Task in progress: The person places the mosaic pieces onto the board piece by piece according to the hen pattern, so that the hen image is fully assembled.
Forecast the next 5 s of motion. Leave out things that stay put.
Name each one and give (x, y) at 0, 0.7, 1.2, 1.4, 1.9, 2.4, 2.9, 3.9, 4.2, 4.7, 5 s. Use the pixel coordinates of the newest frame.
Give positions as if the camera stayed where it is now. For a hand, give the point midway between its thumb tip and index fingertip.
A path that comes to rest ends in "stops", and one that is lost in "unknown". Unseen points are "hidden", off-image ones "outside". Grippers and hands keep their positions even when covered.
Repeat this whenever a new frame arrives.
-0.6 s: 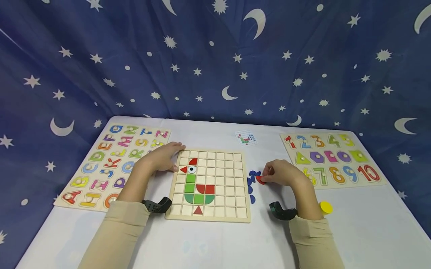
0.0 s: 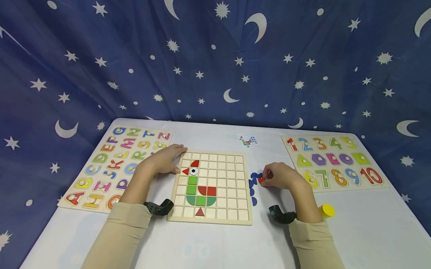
red quarter-circle piece: (262, 180) (256, 175) (247, 175) (244, 174) (237, 177) (222, 189) stops
right hand: (262, 183) (251, 178) (241, 180) (236, 178) (233, 178) (222, 186) (220, 188) stops

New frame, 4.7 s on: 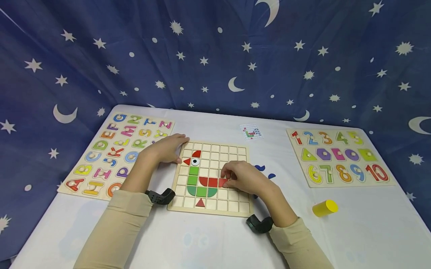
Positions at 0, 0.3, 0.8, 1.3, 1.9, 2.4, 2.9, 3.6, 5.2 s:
blue semicircle piece: (263, 168) (263, 168) (262, 168) (261, 168) (256, 171) (254, 173) (243, 170) (226, 173) (224, 175)
right hand: (222, 183) (222, 183) (253, 169) (255, 173) (253, 175) (255, 174) (245, 169) (227, 172) (224, 175)

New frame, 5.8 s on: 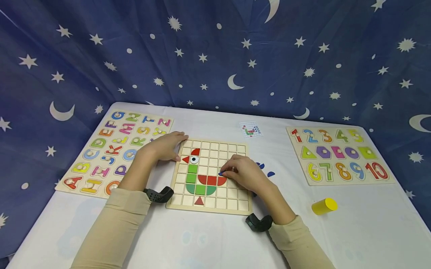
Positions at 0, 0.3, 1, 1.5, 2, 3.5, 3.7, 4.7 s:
blue semicircle piece: hidden hidden (257, 166) (258, 165) (260, 165) (238, 164) (236, 165) (233, 167)
right hand: (221, 173) (221, 172) (255, 161) (258, 166) (258, 167) (238, 163) (236, 164) (231, 167)

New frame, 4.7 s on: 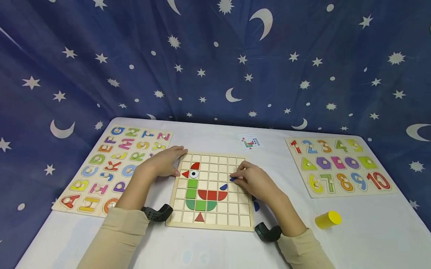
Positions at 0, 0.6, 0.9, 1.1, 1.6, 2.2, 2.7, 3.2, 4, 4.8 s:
blue semicircle piece: (255, 178) (255, 178) (255, 178) (255, 178) (255, 178) (255, 178) (255, 178) (254, 178) (251, 173) (244, 180)
right hand: (232, 179) (231, 179) (231, 179) (232, 180) (233, 178) (258, 173) (260, 178) (252, 178) (249, 173) (242, 181)

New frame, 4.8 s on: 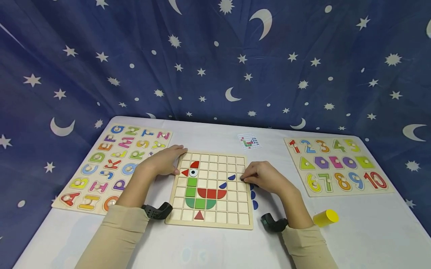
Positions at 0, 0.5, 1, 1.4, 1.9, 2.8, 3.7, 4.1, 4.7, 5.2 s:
blue semicircle piece: hidden hidden hidden hidden hidden (255, 182) (252, 173) (247, 175) (241, 174) (233, 184)
right hand: (241, 180) (240, 177) (239, 176) (240, 177) (240, 178) (255, 184) (251, 174) (246, 175) (238, 177) (233, 183)

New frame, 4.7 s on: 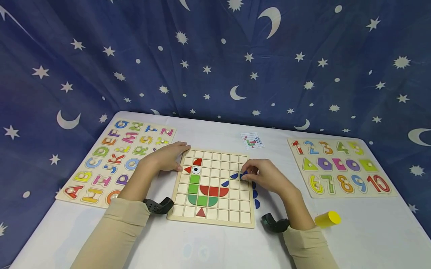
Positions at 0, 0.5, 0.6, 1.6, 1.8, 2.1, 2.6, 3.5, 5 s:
blue semicircle piece: (244, 173) (236, 183) stops
blue semicircle piece: (272, 186) (272, 186) (272, 186) (272, 186) (272, 186) (272, 186) (272, 186) (269, 181) (243, 185)
right hand: (241, 176) (235, 182) (235, 182) (235, 185) (234, 185) (234, 185) (256, 177) (269, 183) (242, 186)

